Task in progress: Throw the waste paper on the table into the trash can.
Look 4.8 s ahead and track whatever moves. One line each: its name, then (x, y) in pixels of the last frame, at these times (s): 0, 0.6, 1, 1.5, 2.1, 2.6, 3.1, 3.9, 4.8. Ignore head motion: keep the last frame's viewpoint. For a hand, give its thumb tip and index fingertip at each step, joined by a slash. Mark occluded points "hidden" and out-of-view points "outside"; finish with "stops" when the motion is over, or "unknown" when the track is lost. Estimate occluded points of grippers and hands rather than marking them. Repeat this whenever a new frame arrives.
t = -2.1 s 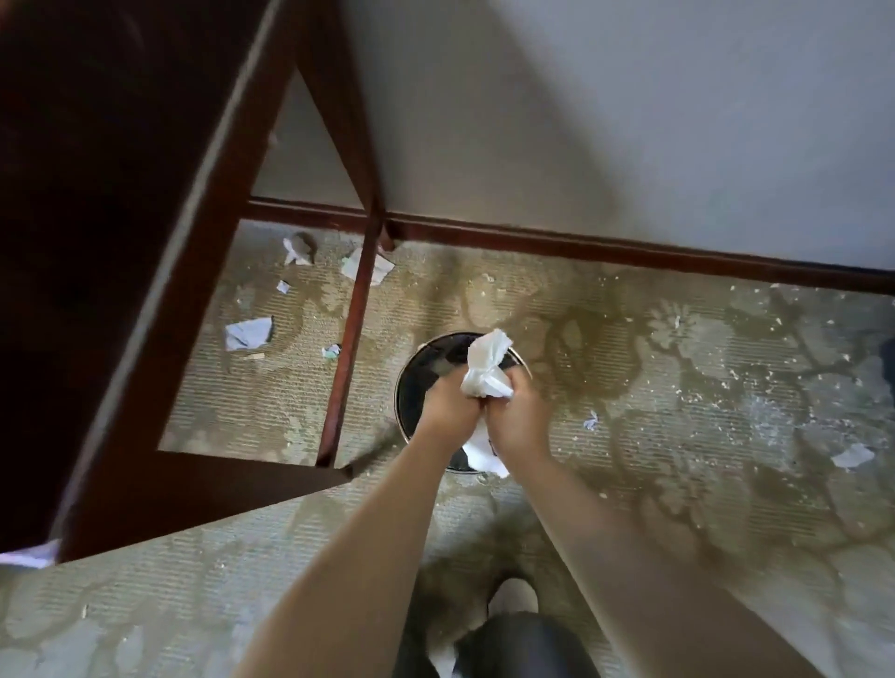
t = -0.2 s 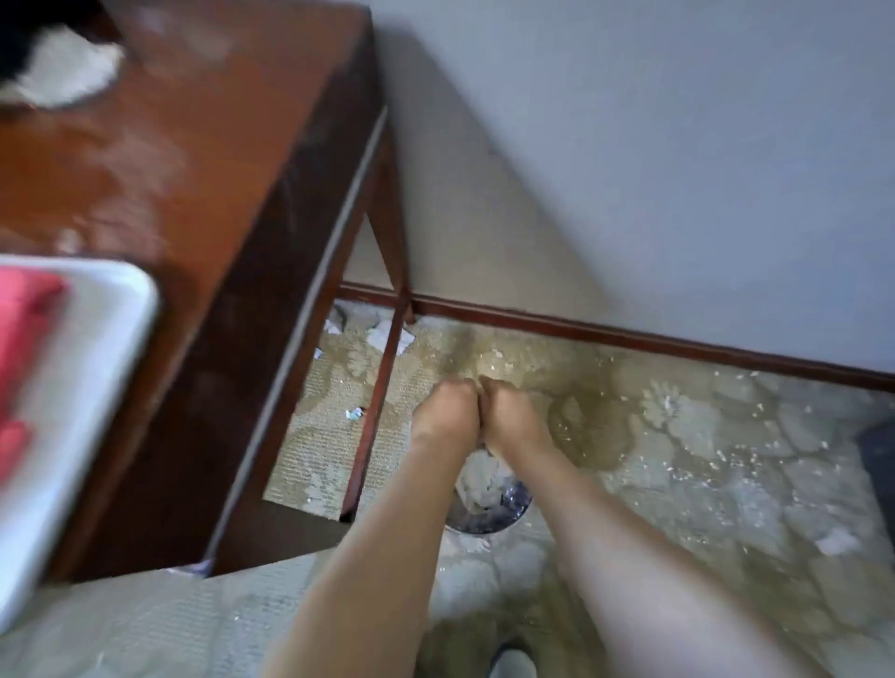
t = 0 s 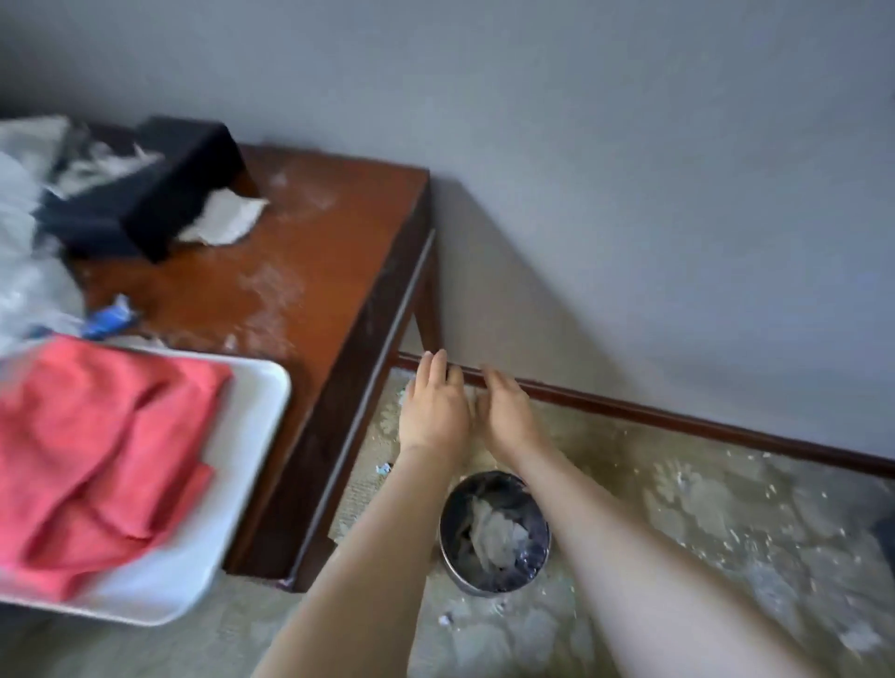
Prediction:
blue wrapper with white tissue: (106, 320) (106, 320) (106, 320) (106, 320) (106, 320) (106, 320) (94, 324) (98, 329) (75, 304)
left hand: (455, 387)/(450, 358) (32, 332)/(45, 298) outside outside outside outside/(6, 281) (9, 319)/(14, 282) (11, 331)/(17, 294) (41, 314)/(38, 304)
right hand: (474, 389)/(473, 361) (176, 323)/(184, 293) (155, 331)/(159, 344) (111, 330)/(131, 326) (134, 335)/(128, 344) (113, 274)/(111, 280) (152, 331)/(138, 342) (116, 324)/(99, 314) (17, 285)/(37, 283)

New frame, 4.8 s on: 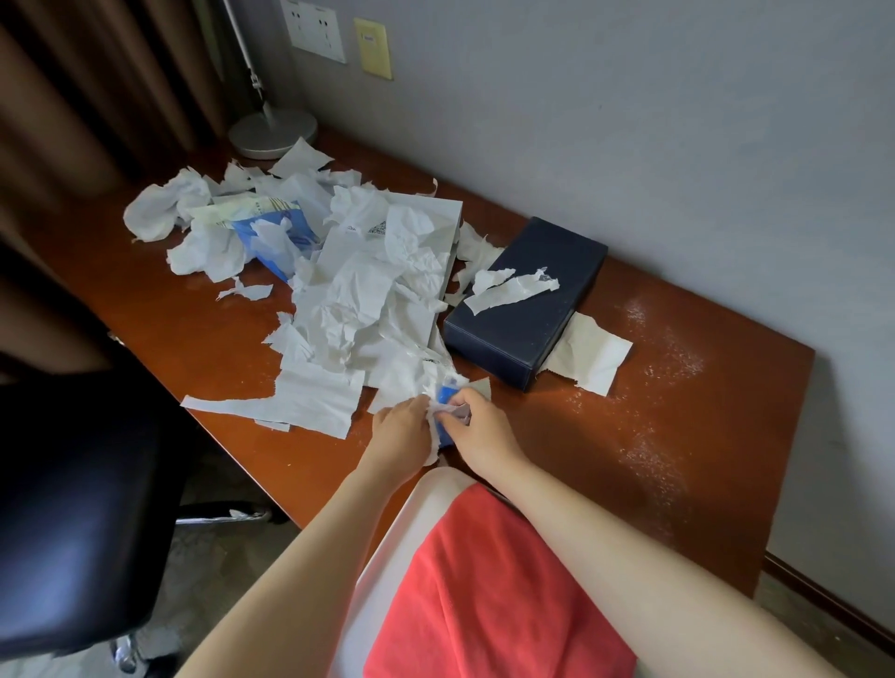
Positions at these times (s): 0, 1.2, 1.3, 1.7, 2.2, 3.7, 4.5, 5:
blue wrapper with white tissue: (445, 405) (568, 421) (591, 432) (697, 534) outside outside outside outside
left hand: (439, 428)/(429, 409) (562, 456)/(578, 423) (583, 474)/(599, 438) (672, 579)/(701, 539) outside outside (653, 670)/(648, 663) (655, 669)/(647, 662)
right hand: (440, 407)/(443, 398) (564, 435)/(567, 421) (587, 451)/(583, 437) (692, 561)/(696, 546) outside outside outside/(652, 676) outside/(656, 675)

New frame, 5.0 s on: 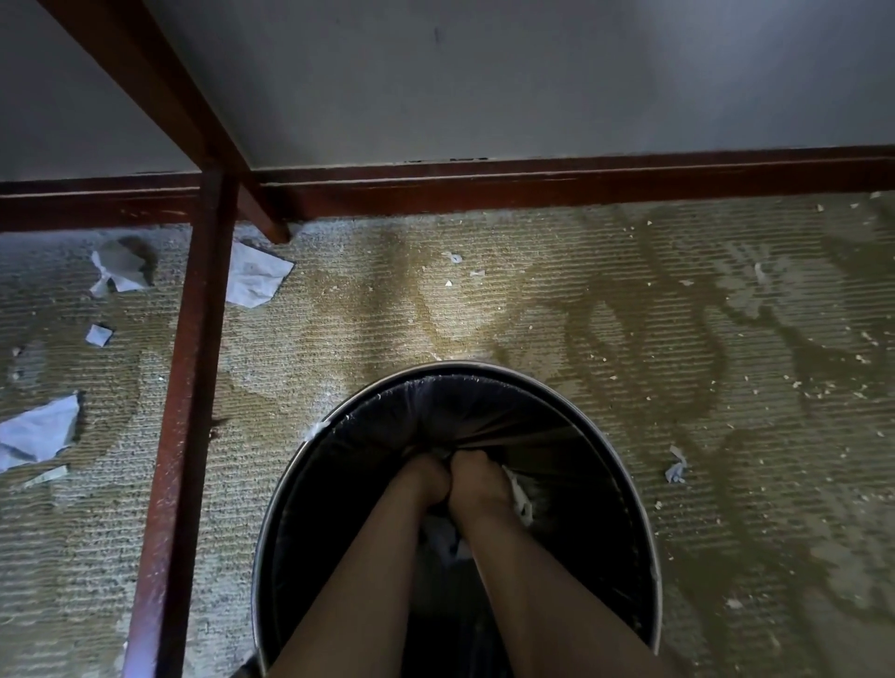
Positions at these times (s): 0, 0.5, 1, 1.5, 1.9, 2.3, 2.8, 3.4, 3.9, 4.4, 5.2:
left hand: (447, 457)/(443, 453) (459, 528)/(425, 485) unknown
right hand: (463, 462)/(459, 462) (456, 537)/(470, 479) unknown

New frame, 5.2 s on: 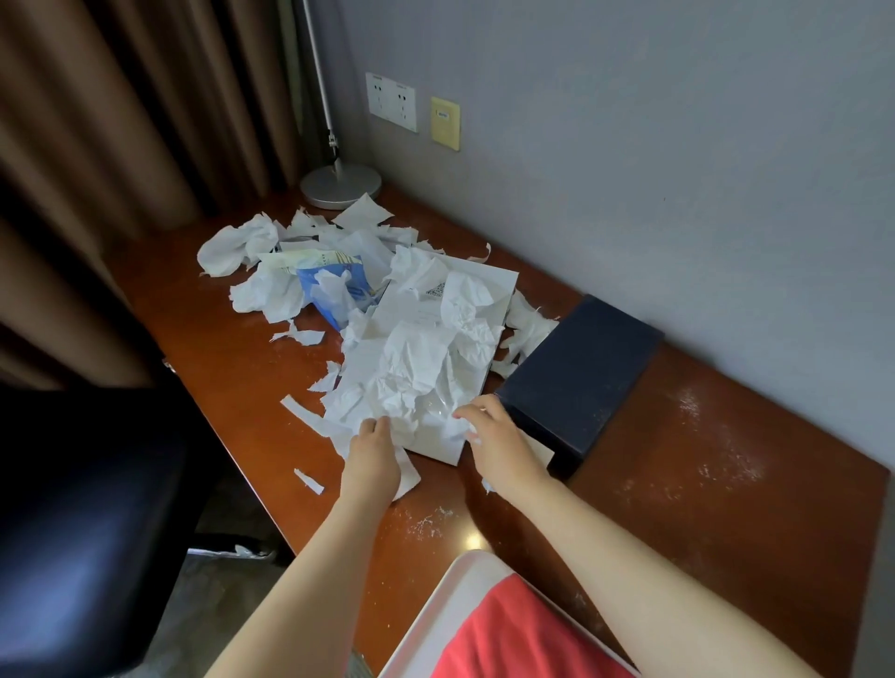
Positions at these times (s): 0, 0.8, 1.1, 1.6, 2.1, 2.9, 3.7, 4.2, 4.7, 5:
bunch of torn white tissue strips: (413, 377) (436, 393) (459, 400) (472, 412) (483, 397) (507, 413) (533, 442) (571, 463) (589, 506) (605, 606)
left hand: (373, 455)/(383, 411) (390, 453)/(403, 445) (396, 446)/(419, 439) (453, 434)/(463, 410) (475, 440)/(486, 412) (490, 360)/(504, 380) (536, 421)/(536, 418) unknown
right hand: (477, 436)/(452, 410) (487, 445)/(479, 436) (484, 444)/(485, 422) (468, 410)/(459, 418) (486, 402)/(492, 398) (509, 405)/(492, 411) (528, 405)/(521, 401) (563, 410)/(549, 420) (572, 457)/(549, 463) (587, 530)/(563, 543)

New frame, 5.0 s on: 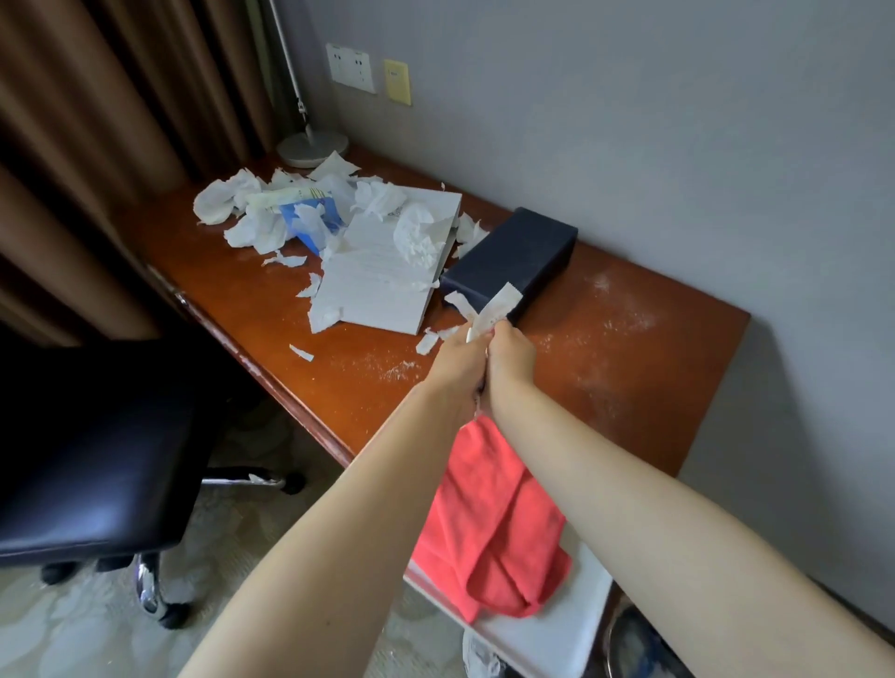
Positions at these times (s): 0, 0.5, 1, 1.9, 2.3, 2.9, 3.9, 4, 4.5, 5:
bunch of torn white tissue strips: (481, 328) (568, 417) (700, 472) (740, 677) outside outside outside outside outside hidden
left hand: (489, 332)/(500, 330) (570, 422)/(588, 420) (694, 477)/(707, 468) outside outside (651, 647)/(644, 642) (820, 532)/(796, 526) (788, 515)/(764, 512) (507, 440)/(510, 434) (337, 400)/(344, 371)
right hand: (491, 327)/(472, 331) (564, 407)/(543, 413) (674, 453)/(651, 461) (723, 669)/(705, 677) outside (668, 658)/(668, 658) (865, 551)/(847, 515) (846, 537)/(826, 501) (614, 450)/(614, 418) (459, 382)/(468, 362)

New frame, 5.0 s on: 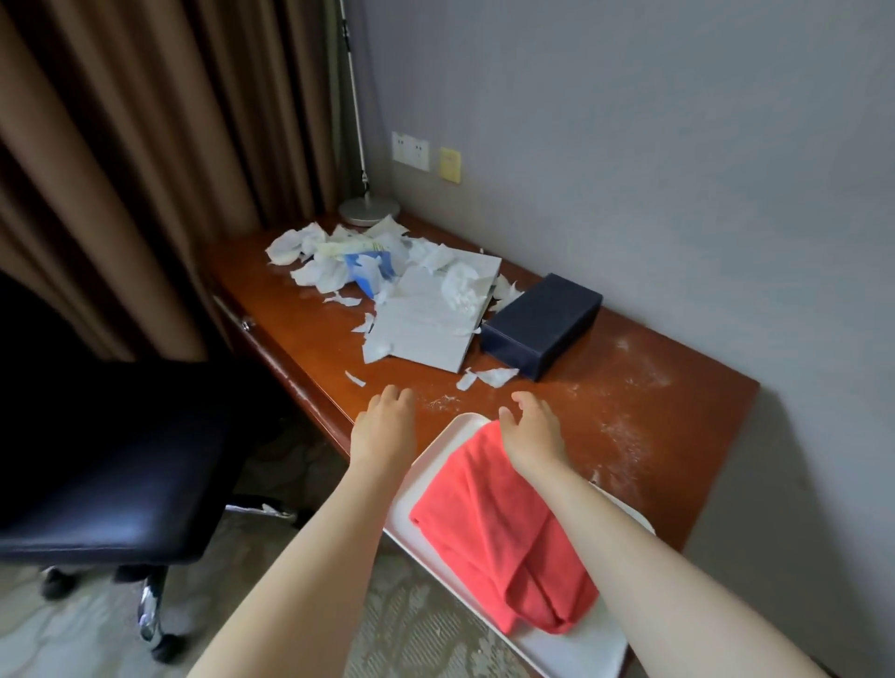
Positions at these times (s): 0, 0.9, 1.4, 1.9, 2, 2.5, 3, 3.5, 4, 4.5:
small torn white paper scraps: (491, 377) (487, 376) (461, 391) (445, 359) (440, 359) (461, 350) (450, 345) (414, 372) (420, 372) (444, 325)
small white tissue piece: (376, 350) (376, 350) (376, 350) (376, 350) (376, 350) (380, 352) (379, 354) (371, 375) (371, 383) (391, 320)
left hand: (402, 411)/(408, 388) (356, 393)/(364, 372) (354, 377)/(363, 361) (368, 370)/(376, 374) (366, 371)/(375, 372) (373, 353)/(381, 339) (376, 342)/(382, 343) (366, 367)/(384, 361) (363, 378)/(380, 378) (381, 316)/(395, 317)
right hand: (506, 406)/(512, 391) (462, 376)/(485, 365) (469, 373)/(467, 371) (449, 343)/(449, 339) (444, 342)/(443, 339) (470, 341)/(477, 327) (467, 336)/(464, 333) (434, 348)/(431, 343) (431, 353)/(440, 347) (448, 308)/(449, 305)

